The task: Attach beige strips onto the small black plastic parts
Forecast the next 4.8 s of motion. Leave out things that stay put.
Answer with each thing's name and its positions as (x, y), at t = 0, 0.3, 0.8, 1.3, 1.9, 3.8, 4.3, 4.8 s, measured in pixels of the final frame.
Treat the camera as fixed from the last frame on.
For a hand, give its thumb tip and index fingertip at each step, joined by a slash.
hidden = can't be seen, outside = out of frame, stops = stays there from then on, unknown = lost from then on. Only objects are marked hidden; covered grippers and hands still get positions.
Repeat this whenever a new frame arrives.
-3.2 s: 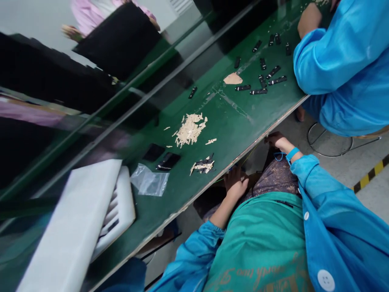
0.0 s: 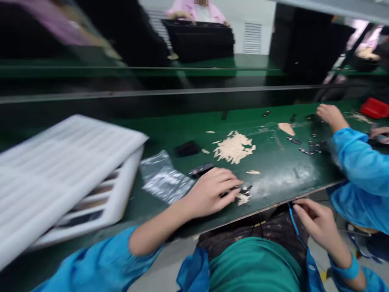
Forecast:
small black plastic part: hidden (252, 162) (247, 145) (245, 146) (244, 146) (243, 145) (243, 145) hidden
left hand: (236, 189)/(242, 184) (187, 148)/(192, 148) (202, 182)/(199, 170) (204, 175)/(203, 171) (189, 154)/(186, 150) unknown
right hand: (296, 208)/(295, 207) (253, 164)/(254, 163) (247, 143)/(250, 143) (246, 144)/(249, 145) (246, 144)/(249, 145) (244, 143)/(248, 146) (244, 143)/(247, 146) (253, 171)/(255, 173)

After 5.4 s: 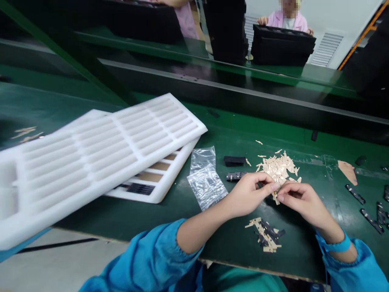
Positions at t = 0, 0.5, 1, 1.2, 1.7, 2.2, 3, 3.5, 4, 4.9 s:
small beige-yellow adhesive strip: (275, 195) (272, 193) (280, 188) (280, 187) (280, 188) (291, 188) (281, 188) (281, 190) (281, 191) (284, 193)
left hand: (279, 186)/(277, 194) (278, 185)/(279, 189) (275, 186)/(277, 188) (275, 189)/(281, 189) (273, 191)/(278, 192) (273, 188)/(271, 191) (281, 192)/(278, 198) (277, 195)/(279, 199) stops
right hand: (276, 198)/(278, 202) (273, 200)/(272, 202) (281, 190)/(280, 195) (281, 190)/(280, 195) (280, 191)/(279, 198) (292, 192)/(293, 198) (287, 192)/(287, 196) (285, 194)/(283, 199) (286, 194)/(281, 199) (291, 189)/(284, 190)

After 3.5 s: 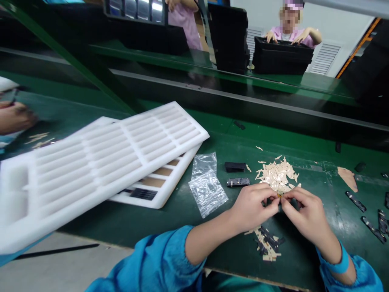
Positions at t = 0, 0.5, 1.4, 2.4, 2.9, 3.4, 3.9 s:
small beige-yellow adhesive strip: (280, 196) (280, 197) (282, 198) (296, 232) (285, 200) (280, 191) hidden
small black plastic part: hidden hidden hidden (300, 235) (289, 201) (281, 198) (274, 195)
left hand: (277, 200)/(278, 205) (278, 202)/(280, 205) (276, 201)/(278, 204) (296, 233)/(292, 239) unknown
right hand: (284, 200)/(282, 204) (285, 200)/(280, 205) (291, 195)/(284, 196) (327, 247)/(311, 242) (285, 207)/(288, 219) (287, 196)/(284, 209) (274, 207)/(277, 207)

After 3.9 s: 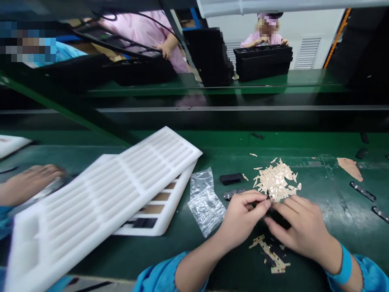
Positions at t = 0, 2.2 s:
small black plastic part: (269, 202) (278, 210)
left hand: (271, 202)/(271, 211) (277, 221)/(279, 212)
right hand: (270, 215)/(274, 214) (282, 205)/(285, 205)

